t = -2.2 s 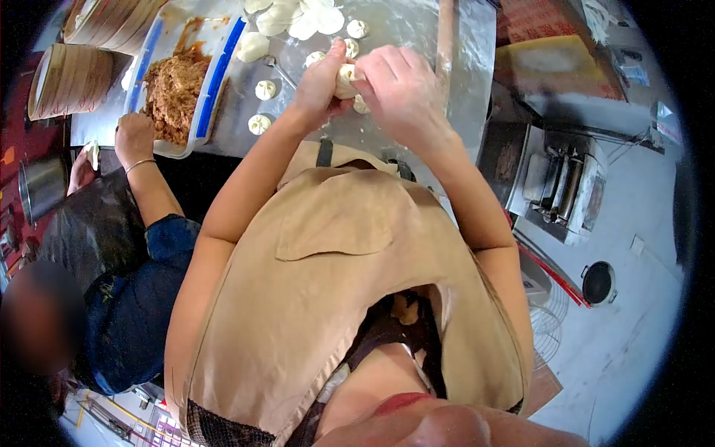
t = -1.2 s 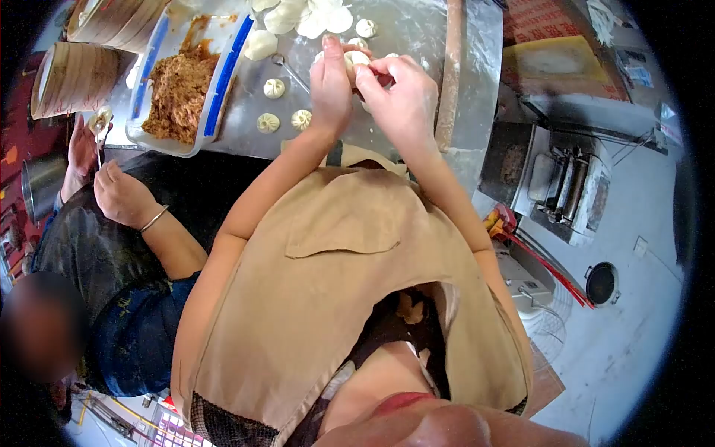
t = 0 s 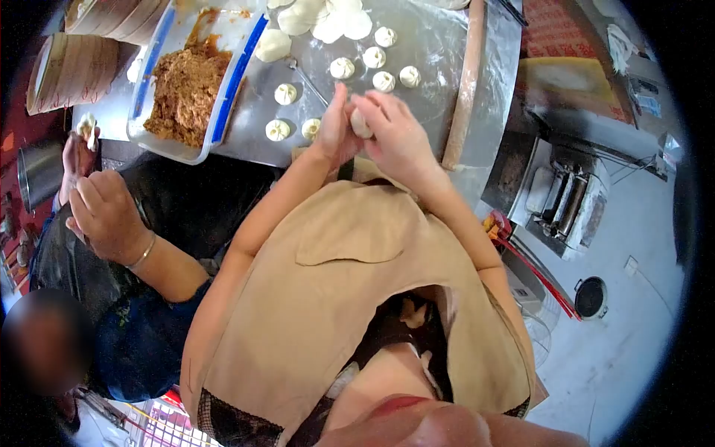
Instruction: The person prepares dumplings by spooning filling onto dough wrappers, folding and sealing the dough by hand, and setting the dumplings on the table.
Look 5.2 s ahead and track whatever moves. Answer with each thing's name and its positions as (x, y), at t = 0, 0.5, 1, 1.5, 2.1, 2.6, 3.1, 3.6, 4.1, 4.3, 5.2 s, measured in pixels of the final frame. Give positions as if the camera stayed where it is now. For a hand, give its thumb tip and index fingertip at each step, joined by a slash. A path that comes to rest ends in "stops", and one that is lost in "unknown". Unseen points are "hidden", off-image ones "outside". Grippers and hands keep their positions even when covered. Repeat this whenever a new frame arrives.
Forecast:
pleated white dumpling: (362, 121) (411, 48) stops
metal spoon: (307, 80) (305, 70) (303, 60) (308, 71) (187, 88) (186, 84) (189, 82) (192, 81) (217, 57) (266, 65) (331, 88)
dough wrapper / dumpling: hidden hidden outside (255, 54) (233, 150) (240, 136) (240, 128) (237, 130) (220, 83) (246, 63) (281, 72)
left hand: (338, 85)/(386, 98) (347, 4)/outside (364, 2)/outside (256, 58)/(250, 38) (222, 155)/(226, 133) (229, 138)/(235, 120) (229, 131)/(236, 114) (227, 130)/(233, 114) (179, 105)/(206, 67) (196, 78)/(235, 40) (253, 63)/(270, 52)
right hand: (371, 131)/(363, 104) (408, 49)/(413, 33) (317, 97)/(318, 85) (325, 79)/(320, 80) (219, 64)/(220, 65) (217, 67)/(219, 69) (214, 66)/(217, 66) (212, 60)/(216, 62) (291, 53)/(274, 43) (334, 87)/(314, 67) (341, 95)/(337, 86)

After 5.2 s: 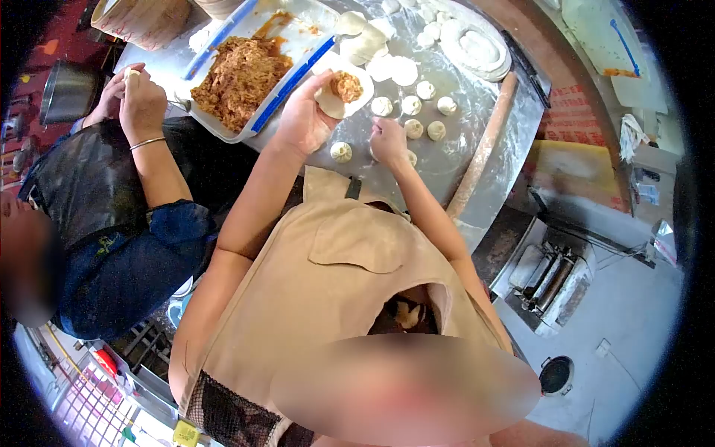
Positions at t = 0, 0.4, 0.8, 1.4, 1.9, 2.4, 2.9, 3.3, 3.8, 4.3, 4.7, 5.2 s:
metal spoon: (372, 118) (376, 119) (383, 119) (398, 119) stops
dough wrapper / dumpling: (343, 88) (378, 121) (394, 134) (398, 137) (397, 140) (407, 132) (404, 134) (405, 131) (412, 130) (409, 137) (417, 131) (416, 134)
left hand: (325, 72)/(339, 69) (382, 119)/(389, 105) (397, 125)/(399, 115) (402, 127)/(400, 117) (398, 126)/(396, 119) (408, 125)/(424, 121) (408, 126)/(412, 120) (407, 135)/(409, 128) (412, 125)/(421, 115) (406, 132)/(414, 130) (413, 132)/(421, 121) (411, 131)/(420, 124)
right hand: (376, 128)/(374, 120) (402, 121)/(399, 120) (418, 135)/(419, 129) (422, 144)/(425, 141) (418, 139)/(422, 140) (425, 140)/(429, 141) (424, 142)/(430, 144) (422, 144)/(428, 146) (428, 139)/(431, 142) (421, 152)/(426, 147) (420, 147)/(426, 150) (425, 144)/(431, 149)

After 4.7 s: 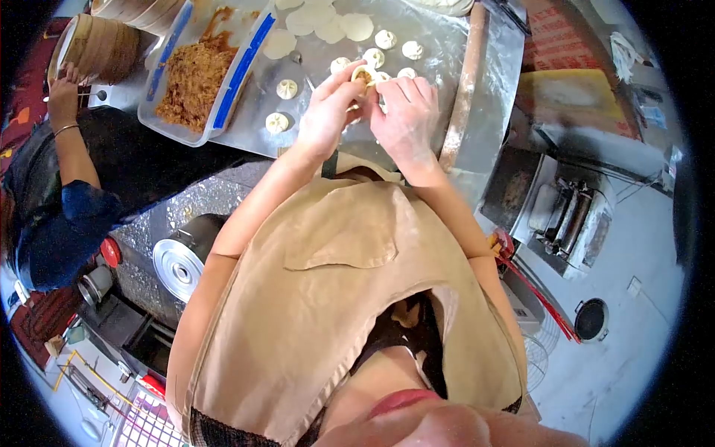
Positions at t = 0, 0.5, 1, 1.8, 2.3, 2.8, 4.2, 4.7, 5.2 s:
metal spoon: (303, 70) (303, 70) (303, 70) (303, 70) (303, 70) (303, 70) (303, 70) (283, 67) (270, 65)
dough wrapper / dumpling: (364, 78) (365, 81) (365, 80) (362, 84) (359, 84) (363, 86) (389, 122) (402, 114) (411, 108)
left hand: (359, 80)/(370, 68) (359, 80)/(369, 71) (360, 70)/(376, 69) (355, 44)/(379, 73) (333, 43)/(374, 79) (349, 42)/(381, 79) (372, 71)/(412, 96) (358, 28)/(359, 11) (360, 20)/(358, 17)
right hand: (373, 95)/(379, 95) (376, 90)/(383, 92) (373, 90)/(379, 87) (377, 93)/(383, 90) (377, 90)/(379, 88) (379, 90)/(381, 84) (394, 131)/(397, 101) (397, 98)/(404, 82) (306, 94)/(306, 87)

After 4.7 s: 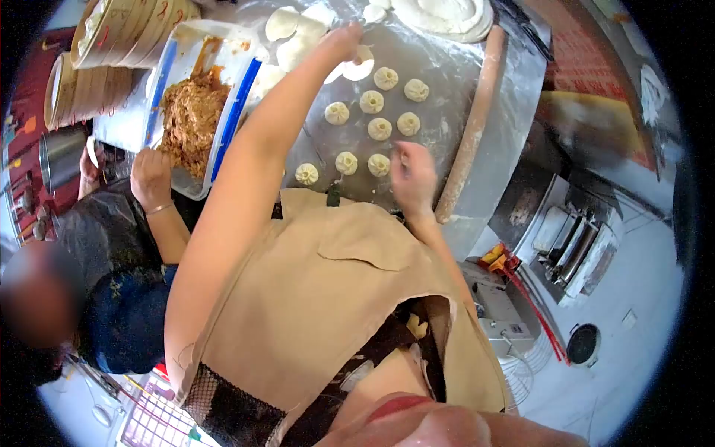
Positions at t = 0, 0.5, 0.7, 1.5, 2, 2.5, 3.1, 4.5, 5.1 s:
metal spoon: (296, 145) (302, 152) (304, 154) (221, 149) (179, 149) (179, 153) (168, 136) (198, 160) (259, 167)
dough wrapper / dumpling: (357, 64) (347, 60) (285, 73) (249, 176) (254, 170) (250, 171) (238, 165) (215, 152) (247, 125)
left hand: (357, 60)/(358, 38) (357, 57)/(355, 52) (293, 75)/(273, 72) (236, 180)/(245, 164) (243, 173)/(250, 158) (239, 173)/(246, 159) (222, 171)/(228, 147) (189, 162)/(198, 135) (203, 130)/(230, 99)
right hand: (392, 159)/(400, 142) (299, 149)/(299, 139) (327, 146)/(329, 143) (206, 130)/(212, 128) (208, 126)/(214, 123) (206, 134)/(212, 131) (193, 112)/(200, 107) (251, 143)/(249, 135) (338, 174)/(328, 156)

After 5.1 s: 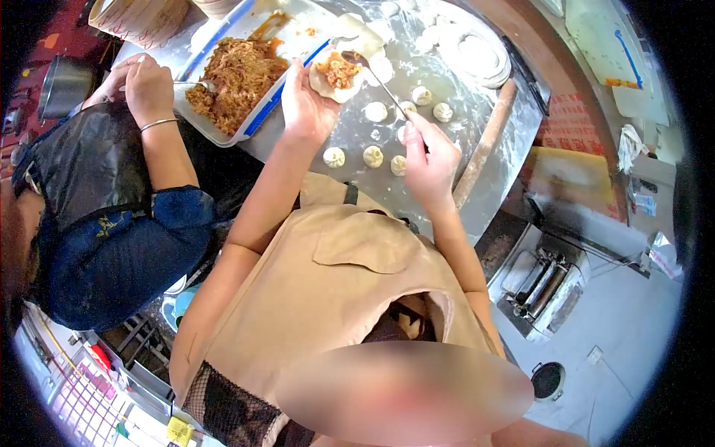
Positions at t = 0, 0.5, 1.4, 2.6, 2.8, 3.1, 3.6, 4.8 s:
metal spoon: (383, 86) (280, 72) (274, 75) hidden hidden hidden hidden hidden
dough wrapper / dumpling: (336, 75) (248, 67) (245, 60) (241, 97) (292, 106) (365, 121) (389, 145) (408, 150)
left hand: (299, 60)/(329, 50) (217, 66)/(238, 47) (214, 67)/(231, 45) (232, 100)/(242, 72) (284, 102)/(299, 78) (364, 116)/(378, 100) (393, 137)/(397, 124) (411, 139)/(413, 130)
right hand: (414, 129)/(410, 113) (320, 91)/(304, 75) (304, 100)/(296, 80) (281, 81)/(279, 78) (323, 85)/(317, 92) (392, 120)/(390, 114) (417, 147)/(419, 134) (433, 157)/(436, 155)

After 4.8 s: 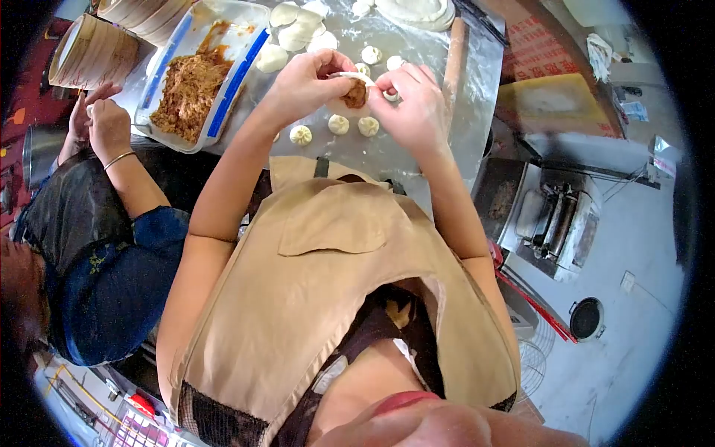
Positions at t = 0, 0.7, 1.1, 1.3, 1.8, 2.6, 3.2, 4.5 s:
dough wrapper / dumpling: (353, 92) (363, 77) (358, 80) (357, 78) stops
left hand: (352, 80)/(353, 73) (345, 64)/(366, 58) (358, 77)/(362, 63) (356, 76)/(362, 64) (349, 78)/(360, 72) (351, 70)/(360, 57) (353, 73)/(364, 71) (326, 47)/(366, 54)
right hand: (379, 91)/(381, 87) (384, 86)/(388, 86) (382, 88)/(385, 88) (380, 85)/(382, 86) (368, 88)/(375, 91) (371, 83)/(374, 81) (369, 86)/(372, 80) (365, 84)/(371, 81)

